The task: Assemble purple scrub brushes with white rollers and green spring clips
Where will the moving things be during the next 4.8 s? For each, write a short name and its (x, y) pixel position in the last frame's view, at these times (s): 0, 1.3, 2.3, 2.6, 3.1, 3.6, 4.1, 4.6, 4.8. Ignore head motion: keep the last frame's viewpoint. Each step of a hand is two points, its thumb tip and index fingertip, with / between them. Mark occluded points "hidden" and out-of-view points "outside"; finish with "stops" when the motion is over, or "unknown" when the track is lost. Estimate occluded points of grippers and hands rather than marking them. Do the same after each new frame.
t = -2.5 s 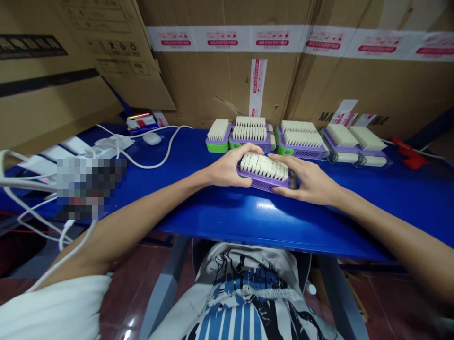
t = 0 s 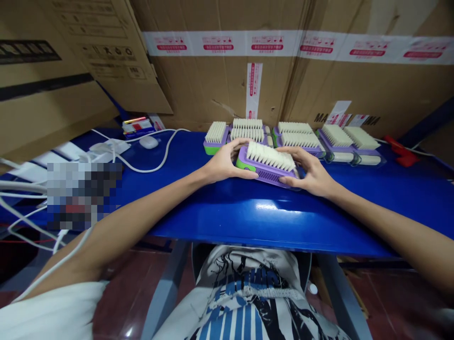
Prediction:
purple scrub brush: (267, 163) (269, 168) (261, 181) (273, 193) (274, 199) (262, 186) (262, 192) (264, 193) (256, 191)
green spring clip: (243, 161) (238, 168) (220, 159) stops
white roller with green ends: hidden hidden (284, 185) (300, 198) (306, 195) (303, 184) (305, 191) (305, 187) (296, 180)
clear plastic cap: hidden (299, 171) (286, 185) (301, 198) (308, 197) (307, 184) (308, 191) (307, 187) (300, 180)
left hand: (257, 180)/(256, 146) (244, 182)/(253, 146) (258, 200)/(270, 160) (266, 210)/(271, 175) (279, 219)/(270, 192) (268, 199)/(265, 189) (265, 203)/(258, 196) (267, 196)/(259, 196) (265, 188)/(250, 193)
right hand: (277, 182)/(275, 153) (279, 182)/(276, 155) (264, 204)/(260, 163) (286, 218)/(270, 177) (300, 219)/(274, 184) (281, 204)/(290, 176) (284, 213)/(293, 183) (287, 208)/(295, 179) (284, 201)/(293, 175)

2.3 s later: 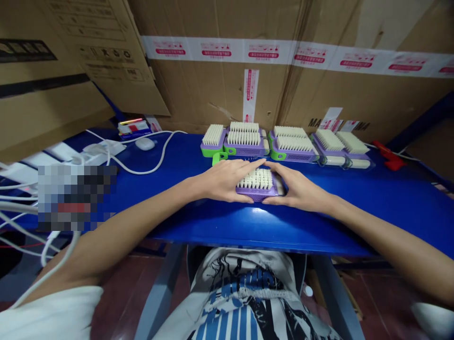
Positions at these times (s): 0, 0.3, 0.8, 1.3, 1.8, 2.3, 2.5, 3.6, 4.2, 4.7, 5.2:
purple scrub brush: (257, 183) (269, 195) (270, 201) (258, 188) (258, 194) (260, 195) (253, 193) (261, 174) (264, 172) (253, 146) (272, 168)
white roller with green ends: (279, 187) (294, 200) (300, 197) (297, 186) (298, 192) (299, 189) (291, 182) (306, 173) (306, 171) (287, 128) (304, 156)
clear plastic cap: (282, 187) (295, 200) (298, 199) (300, 187) (299, 194) (297, 191) (292, 184) (308, 174) (312, 173) (294, 169) (297, 181)
left hand: (255, 202)/(266, 163) (262, 212)/(267, 177) (275, 220)/(266, 194) (263, 201)/(261, 191) (261, 205)/(254, 198) (263, 197)/(255, 198) (260, 190)/(247, 195) (249, 190)/(261, 163) (248, 186)/(249, 176) (239, 144)/(241, 155) (267, 185)/(271, 157)
right hand: (260, 206)/(256, 166) (281, 219)/(266, 180) (295, 220)/(270, 186) (277, 205)/(285, 178) (279, 214)/(287, 185) (281, 210)/(290, 182) (279, 203)/(287, 177) (277, 193)/(295, 164) (277, 191)/(298, 168) (282, 177)/(294, 165) (290, 168)/(288, 153)

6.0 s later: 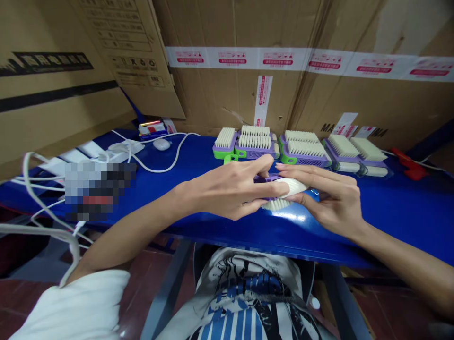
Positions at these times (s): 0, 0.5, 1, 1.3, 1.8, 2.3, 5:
purple scrub brush: hidden hidden (199, 133) (205, 139) (208, 138) (210, 137) hidden
white roller with green ends: (291, 187) (300, 164) (290, 177) (286, 179) (289, 171) (293, 171) (293, 171)
left hand: (260, 191)/(284, 191) (262, 193)/(278, 175) (194, 117)/(191, 119) (202, 122)/(200, 130) (213, 129)/(208, 124) (219, 151)/(213, 126) (232, 139)/(234, 123)
right hand: (283, 194)/(276, 176) (312, 182)/(308, 162) (286, 178)/(282, 169) (286, 182)/(280, 175) (283, 173)/(286, 165) (305, 163)/(300, 162) (291, 170)/(288, 157)

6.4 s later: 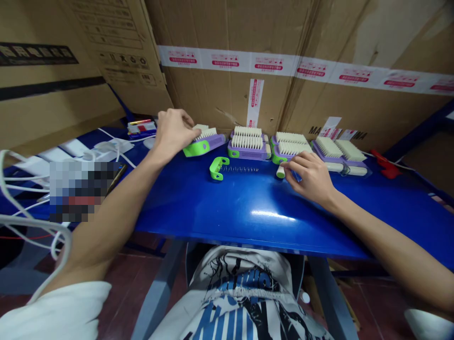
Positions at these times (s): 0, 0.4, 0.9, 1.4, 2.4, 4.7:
purple scrub brush: (200, 128) (200, 128) (200, 128) (200, 128) (200, 128) (194, 137)
purple scrub brush: (206, 141) (209, 146) (207, 138) (262, 162) (262, 179) (269, 185)
green spring clip: (196, 149) (200, 163) (206, 144) (234, 165) hidden (218, 181)
clear plastic cap: hidden hidden hidden (301, 173) hidden (293, 191)
left hand: (198, 132)/(193, 128) (211, 154)/(198, 130) (212, 143)/(196, 124) (250, 172)/(247, 142) (239, 180)/(257, 155) (193, 146)/(197, 126)
right hand: (284, 167)/(280, 169) (284, 169)/(280, 170) (284, 169)/(281, 172) (280, 182)/(291, 131) (274, 199)/(268, 166) (292, 173)/(281, 155)

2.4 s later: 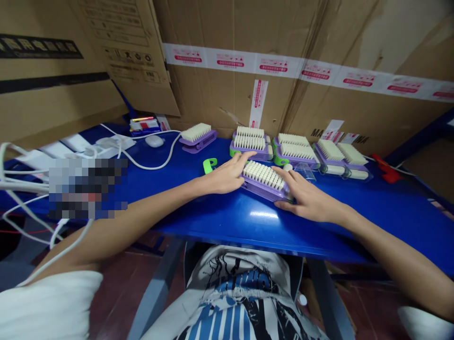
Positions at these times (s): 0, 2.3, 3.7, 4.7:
purple scrub brush: (198, 137) (198, 136) (222, 138) (222, 138)
purple scrub brush: (264, 179) (271, 186) (284, 188) (289, 193)
green spring clip: hidden (219, 181) (214, 183) (204, 179)
left hand: (241, 180)/(260, 156) (196, 145)/(201, 125) (220, 172)/(217, 164) (218, 168)/(212, 169)
right hand: (275, 201)/(270, 168) (295, 174)/(284, 156) (294, 204)/(282, 176) (302, 206)/(285, 176)

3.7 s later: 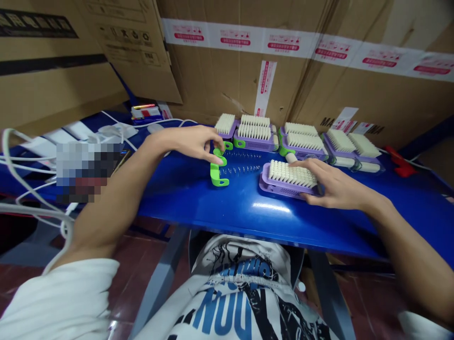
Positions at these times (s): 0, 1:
green spring clip: (217, 174) (208, 169)

